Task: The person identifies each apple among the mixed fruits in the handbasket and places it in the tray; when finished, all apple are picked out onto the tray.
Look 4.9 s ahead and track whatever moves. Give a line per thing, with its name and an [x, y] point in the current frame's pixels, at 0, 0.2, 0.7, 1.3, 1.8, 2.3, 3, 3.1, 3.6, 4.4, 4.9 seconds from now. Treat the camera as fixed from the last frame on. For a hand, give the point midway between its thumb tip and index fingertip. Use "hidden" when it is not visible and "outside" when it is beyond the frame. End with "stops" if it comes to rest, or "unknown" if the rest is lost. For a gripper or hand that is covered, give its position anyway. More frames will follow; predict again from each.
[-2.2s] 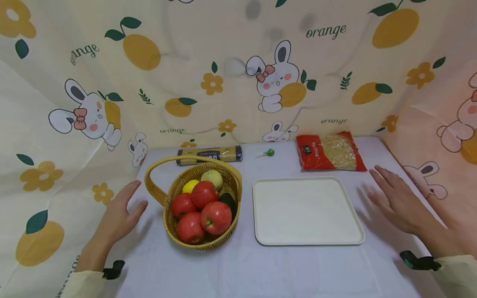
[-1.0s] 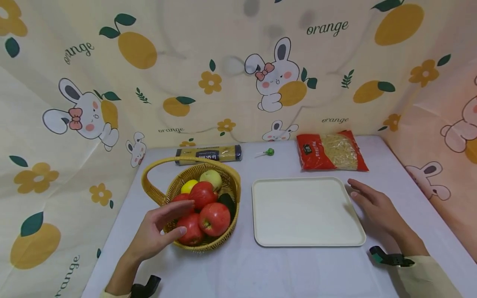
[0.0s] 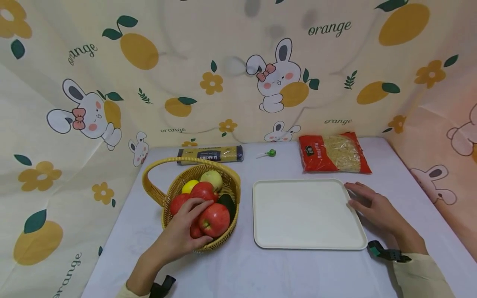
red apple: [214, 219] [213, 219] [211, 218] [227, 215] [260, 212] [289, 206] [314, 201] [317, 199] [329, 192] [333, 192] [333, 192]
left hand: [219, 221] [218, 222] [217, 219] [232, 214] [266, 210] [296, 203] [321, 197] [324, 195] [336, 189] [332, 187] [305, 200]

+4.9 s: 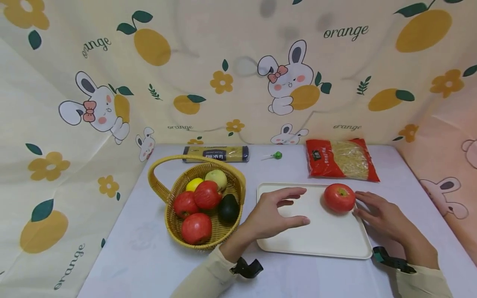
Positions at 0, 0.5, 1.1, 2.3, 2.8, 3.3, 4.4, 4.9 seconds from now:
red apple: [207, 195] [207, 195] [207, 195] [209, 198] [219, 207] [272, 209] [299, 196] [296, 196]
left hand: [312, 205] [236, 215] [203, 197] [216, 195] [223, 205] [274, 206] [302, 192] [297, 193]

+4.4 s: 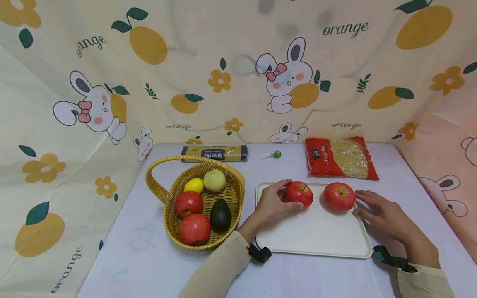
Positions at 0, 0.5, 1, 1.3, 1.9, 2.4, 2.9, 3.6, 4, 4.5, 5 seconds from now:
red apple: [195, 229] [195, 229] [195, 229] [195, 229] [195, 229] [194, 231] [195, 230] [218, 221] [253, 227] [291, 227] [314, 229]
left hand: [301, 192] [296, 193] [279, 232] [234, 236] [203, 232] [206, 228] [206, 227] [223, 217] [258, 224] [298, 225] [321, 226]

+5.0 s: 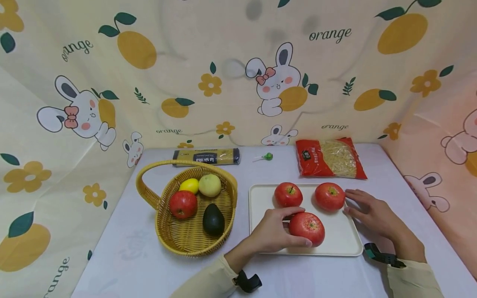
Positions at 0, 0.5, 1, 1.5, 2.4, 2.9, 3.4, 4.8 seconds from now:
red apple: [306, 229] [318, 230] stops
red apple: [183, 204] [183, 204] [183, 204] [183, 204] [183, 204] [183, 204] [184, 207] [192, 211]
left hand: [313, 226] [326, 226] [325, 227] [305, 231] [204, 212] [189, 194] [193, 203] [200, 209]

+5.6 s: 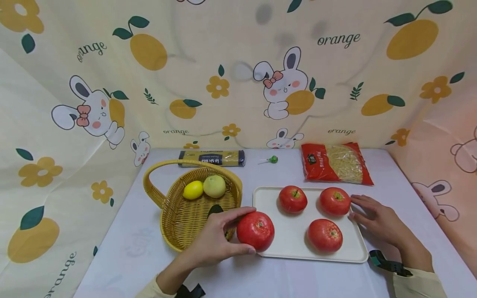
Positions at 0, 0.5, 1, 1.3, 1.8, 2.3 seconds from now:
red apple: [255, 231] [277, 237] [284, 236] [286, 234] stops
left hand: [261, 229] [283, 232] [291, 232] [291, 232] [288, 229] [257, 226]

